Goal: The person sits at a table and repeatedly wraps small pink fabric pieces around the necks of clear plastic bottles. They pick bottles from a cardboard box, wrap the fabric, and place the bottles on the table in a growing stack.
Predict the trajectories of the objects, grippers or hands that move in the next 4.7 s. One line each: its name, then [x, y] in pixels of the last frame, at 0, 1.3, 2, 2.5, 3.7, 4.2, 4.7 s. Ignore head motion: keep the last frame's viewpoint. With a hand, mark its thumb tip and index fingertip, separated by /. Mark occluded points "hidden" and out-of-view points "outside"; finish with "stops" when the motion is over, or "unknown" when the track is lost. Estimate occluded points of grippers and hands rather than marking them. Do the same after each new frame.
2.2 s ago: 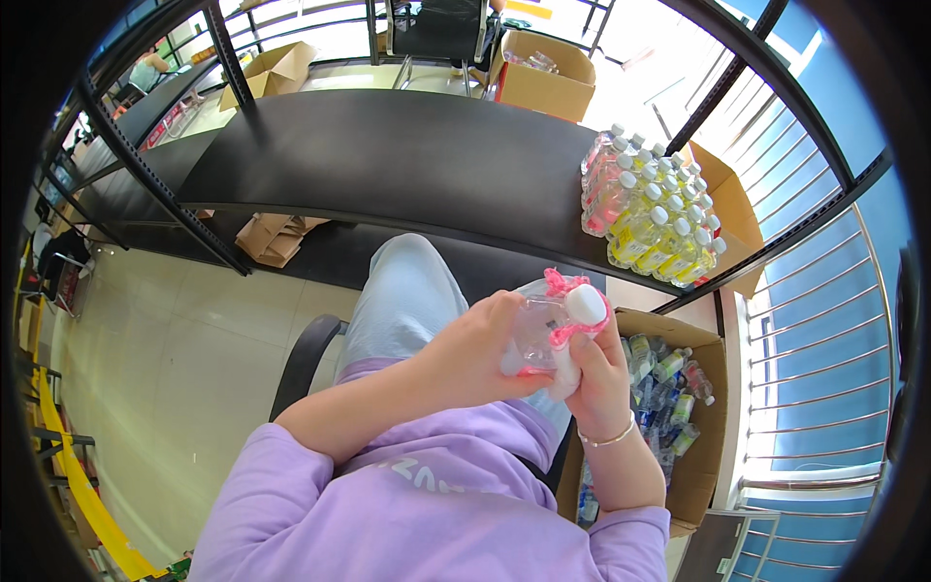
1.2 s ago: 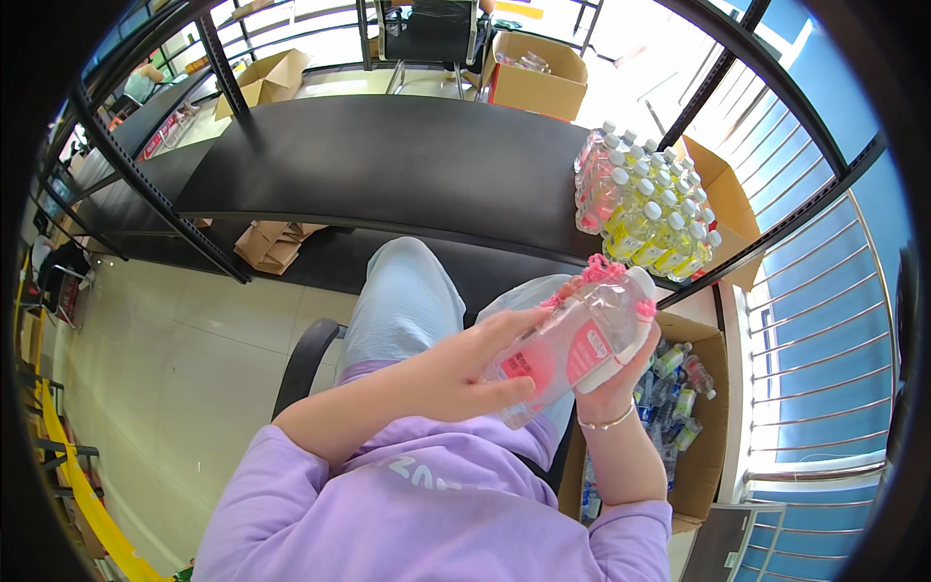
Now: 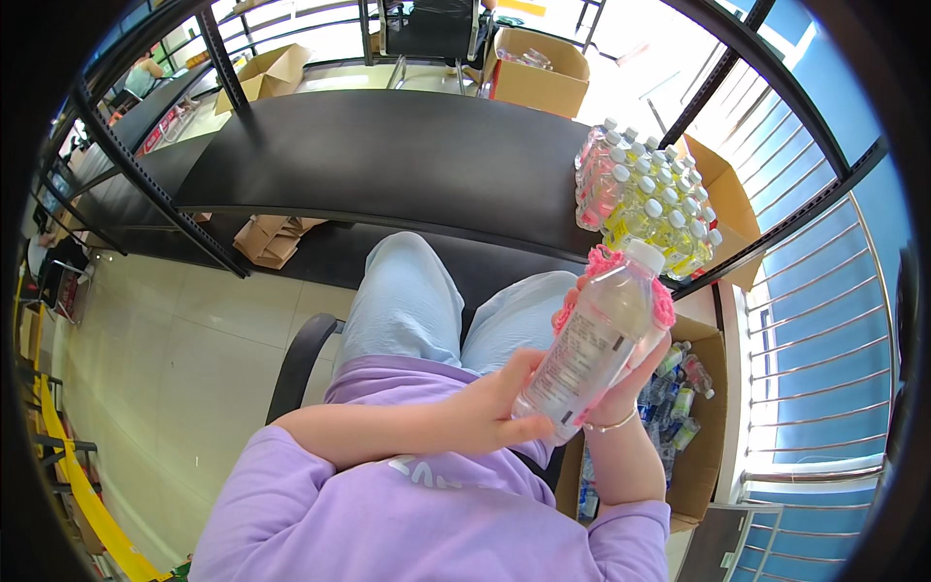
clear bottle with pink label: [592, 345] [584, 326] [518, 351] [482, 283] [497, 314] [472, 279] [492, 305]
white cloth with pink trim: [655, 308] [556, 268] [568, 345] [547, 321] [527, 339] [559, 350] [574, 377]
left hand: [549, 423]/[555, 365] [543, 414]/[532, 354] [510, 251]/[536, 245] [426, 179]/[455, 189] [494, 276]/[490, 260] [395, 201]/[413, 197] [407, 217]/[437, 217]
right hand: [665, 315]/[600, 275] [634, 292]/[557, 279] [555, 329]/[485, 341] [536, 348]/[534, 286] [498, 369]/[538, 294] [500, 363]/[565, 300] [488, 392]/[584, 302]

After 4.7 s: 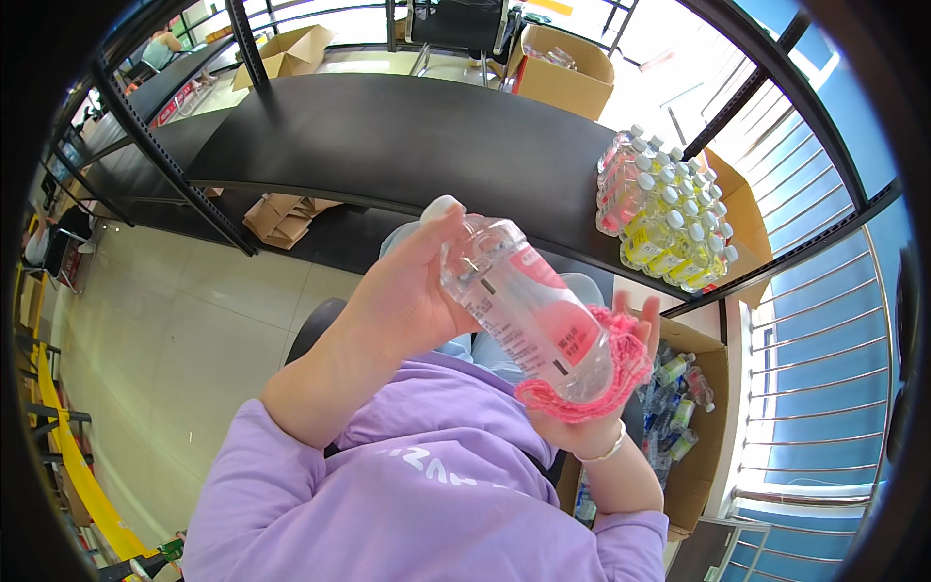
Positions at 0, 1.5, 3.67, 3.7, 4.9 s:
clear bottle with pink label: [525, 306] [558, 330] [552, 368] [552, 365] [550, 240]
white cloth with pink trim: [599, 384] [572, 414] [599, 399] [599, 398] [576, 264]
left hand: [444, 207]/[476, 210] [511, 363]/[546, 219] [539, 352]/[548, 257] [537, 348]/[547, 254] [563, 252]/[559, 208]
right hand: [510, 393]/[617, 311] [552, 424]/[531, 345] [586, 434]/[509, 366] [588, 431]/[510, 367] [554, 274]/[567, 242]

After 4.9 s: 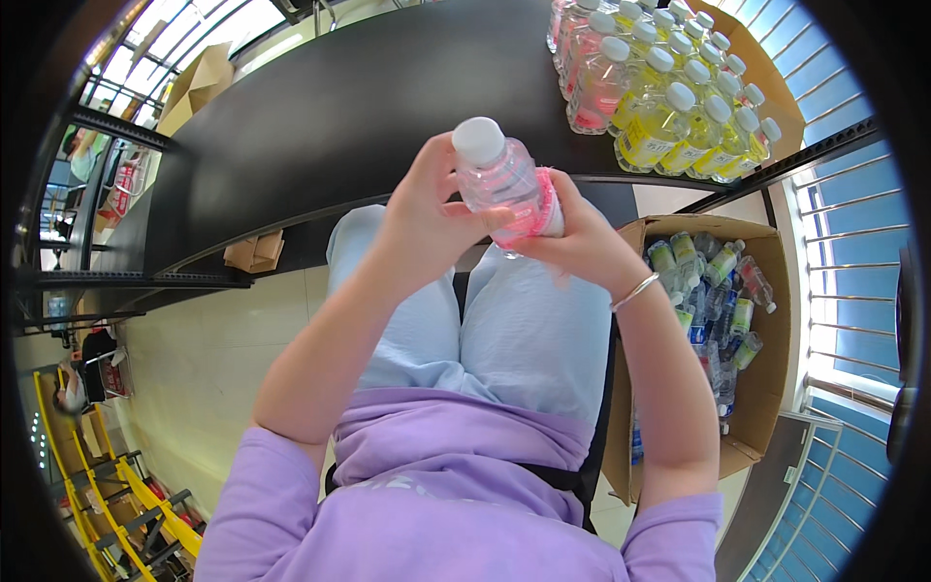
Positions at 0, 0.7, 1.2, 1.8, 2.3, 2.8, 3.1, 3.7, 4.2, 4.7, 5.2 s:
clear bottle with pink label: [500, 185] [570, 133] [600, 131] [603, 130] [603, 132] [603, 132] [603, 132] [608, 129] stops
white cloth with pink trim: [545, 211] [574, 196] [570, 208] [568, 210] [555, 196] [549, 209] [559, 224] [560, 226] [551, 222] [512, 118] [502, 119]
left hand: [509, 216]/[483, 147] [581, 147]/[565, 96] [616, 146]/[595, 90] [614, 144]/[586, 96] [559, 206]/[554, 197] [553, 182]/[556, 182] [581, 183]/[564, 145] [583, 183]/[568, 144] [572, 176]/[567, 159] [480, 107]/[478, 99] [548, 122]/[546, 91]
right hand: [514, 243]/[525, 179] [555, 191]/[594, 168] [545, 197]/[602, 168] [543, 194]/[594, 168] [526, 210]/[570, 178] [566, 196]/[563, 183] [588, 184]/[614, 174] [574, 193]/[609, 176] [564, 196]/[580, 190] [543, 208]/[539, 208] [687, 56]/[672, 48]

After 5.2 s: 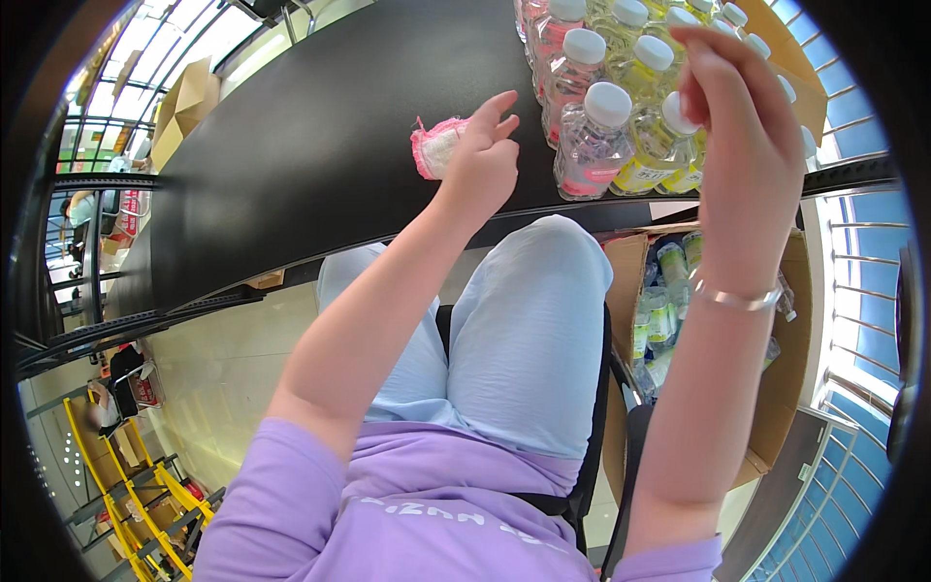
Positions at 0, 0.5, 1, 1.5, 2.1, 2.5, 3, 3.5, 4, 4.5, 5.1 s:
left hand: [515, 145]/[513, 100] [549, 170]/[550, 106] [553, 172]/[557, 107] [566, 207]/[550, 151] [579, 197]/[555, 150] stops
right hand: [691, 62]/[666, 48] [580, 46]/[585, 28] [580, 50]/[588, 30] [656, 185]/[659, 175] [575, 214]/[606, 188] [573, 215]/[605, 187] [574, 216]/[603, 189] [571, 216]/[603, 189] [570, 217]/[603, 189] [574, 216]/[604, 187] [561, 229]/[588, 198]

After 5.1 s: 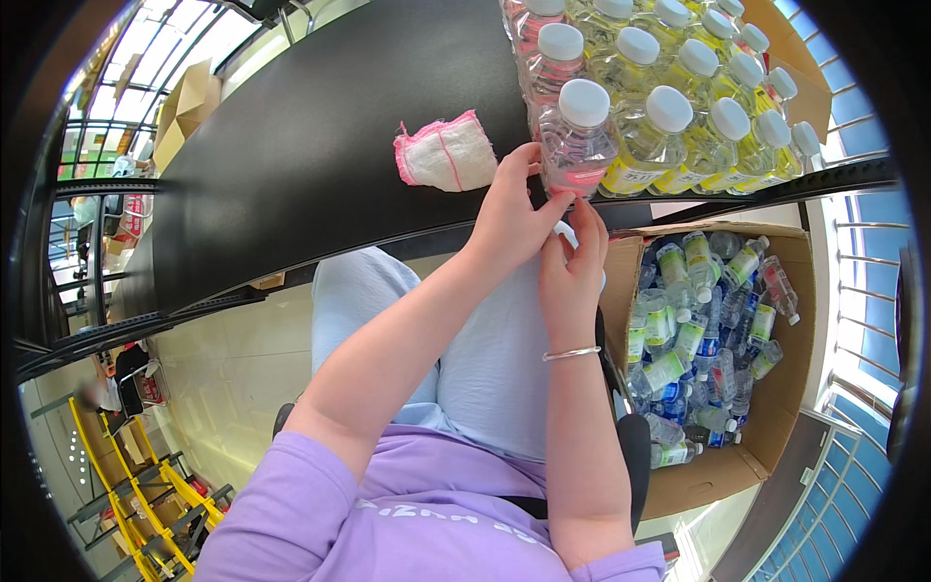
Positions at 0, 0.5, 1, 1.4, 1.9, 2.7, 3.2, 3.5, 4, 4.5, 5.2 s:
white cloth with pink trim: [445, 153] [445, 153] [478, 235] [490, 272] [356, 174] [336, 187] stops
clear bottle with pink label: [551, 77] [551, 77] [551, 77] [551, 77] [551, 77] [558, 109] stops
clear bottle with pink label: [534, 32] [534, 32] [534, 32] [534, 32] [534, 32] [534, 32] [534, 32] [534, 32] [533, 49] stops
left hand: [569, 197]/[547, 152] [511, 195]/[499, 144] [460, 251]/[465, 232] [472, 321]/[481, 284] [345, 204]/[345, 179] [531, 165]/[530, 119] [543, 160]/[561, 118] [527, 147]/[532, 115] [531, 133]/[539, 95] [531, 138]/[544, 97] [528, 142]/[544, 97]
right hand: [549, 232]/[577, 199] [491, 263]/[492, 251] [465, 261]/[479, 234] [468, 275]/[465, 255] [436, 271]/[440, 250] [568, 45]/[582, 42] [563, 55]/[579, 52] [563, 45]/[579, 40] [554, 28]/[561, 14] [552, 26]/[561, 24] [556, 24]/[556, 20]

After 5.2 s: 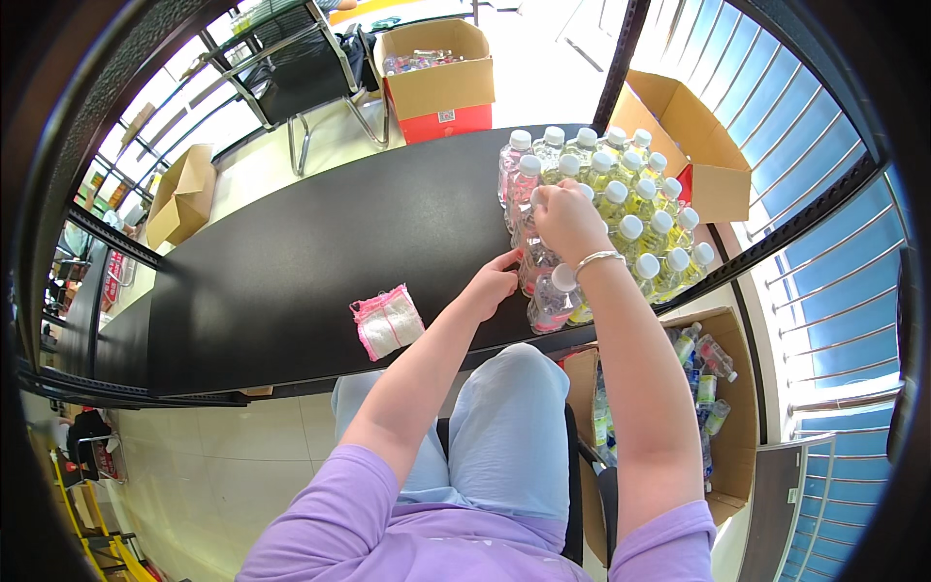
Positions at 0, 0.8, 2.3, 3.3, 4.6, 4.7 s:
left hand: [513, 288]/[523, 250] [497, 242]/[494, 212] [511, 244]/[501, 205] [518, 252]/[516, 231] [512, 260]/[514, 250] [509, 262]/[512, 253]
right hand: [542, 207]/[541, 200] [537, 175]/[534, 155] [523, 174]/[525, 163] [540, 199]/[538, 197] [538, 195]/[538, 190] [538, 196]/[538, 189]

